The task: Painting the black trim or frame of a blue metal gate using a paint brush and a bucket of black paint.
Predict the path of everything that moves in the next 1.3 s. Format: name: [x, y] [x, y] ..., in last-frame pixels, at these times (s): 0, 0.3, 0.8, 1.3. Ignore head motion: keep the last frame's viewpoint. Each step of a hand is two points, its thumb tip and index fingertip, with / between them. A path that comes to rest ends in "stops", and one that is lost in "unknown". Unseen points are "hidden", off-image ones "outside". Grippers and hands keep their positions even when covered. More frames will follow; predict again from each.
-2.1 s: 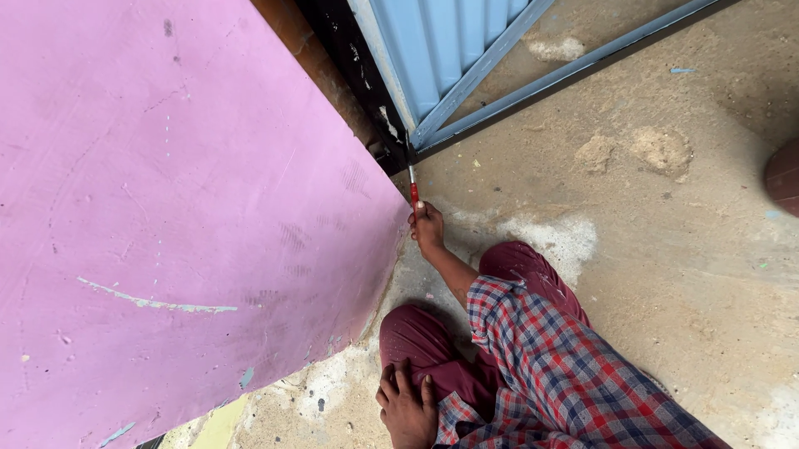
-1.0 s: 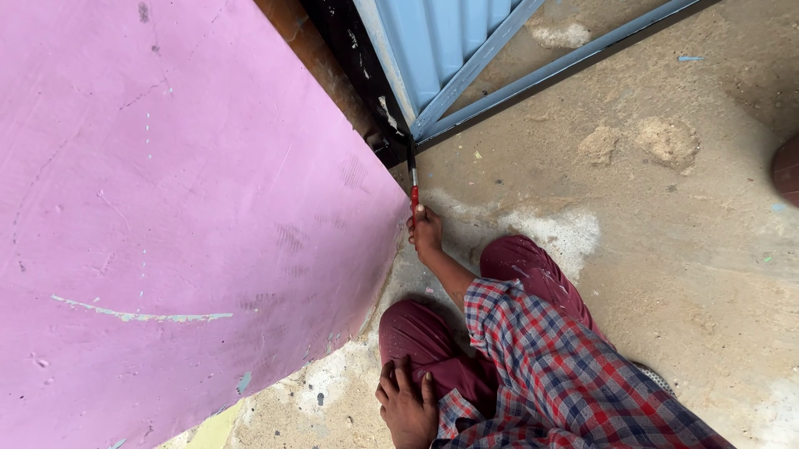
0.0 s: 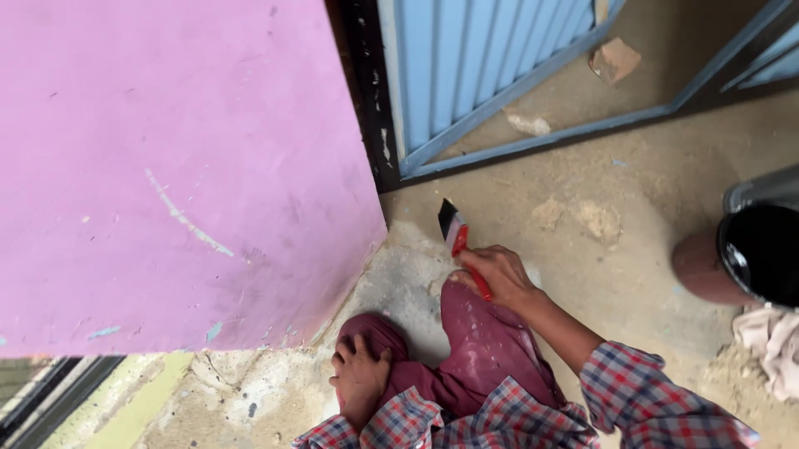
paint brush with red handle: [459, 242] [424, 222] [408, 179] [406, 189]
right hand: [456, 277]/[460, 258] [430, 243]/[426, 223] [410, 196]/[410, 179] [409, 208]/[410, 189]

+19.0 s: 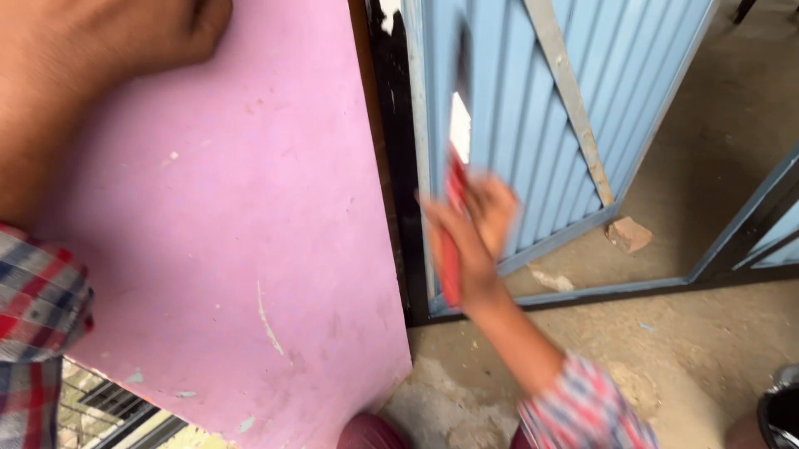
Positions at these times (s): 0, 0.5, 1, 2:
paint brush with red handle: [457, 168] [361, 19] [364, 26] [386, 57]
right hand: [429, 211]/[430, 203] [344, 1]/outside [358, 7]/outside [363, 99]/[361, 86]

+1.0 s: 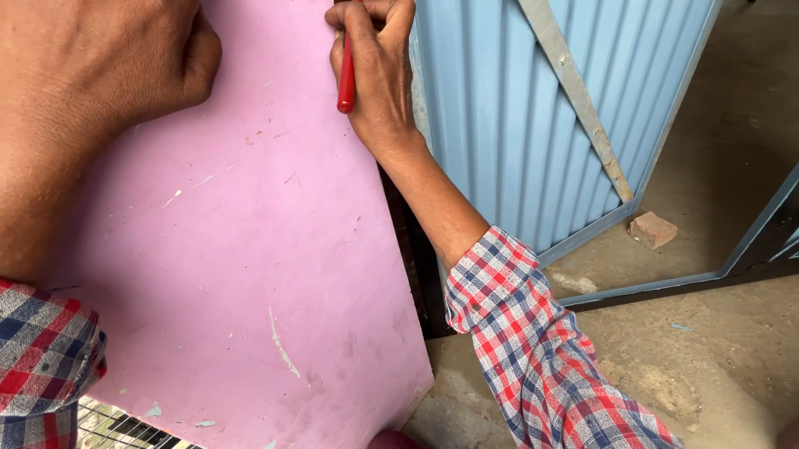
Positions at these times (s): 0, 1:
paint brush with red handle: [347, 50] [372, 76]
right hand: [340, 32]/[328, 12] [354, 119]/[351, 106]

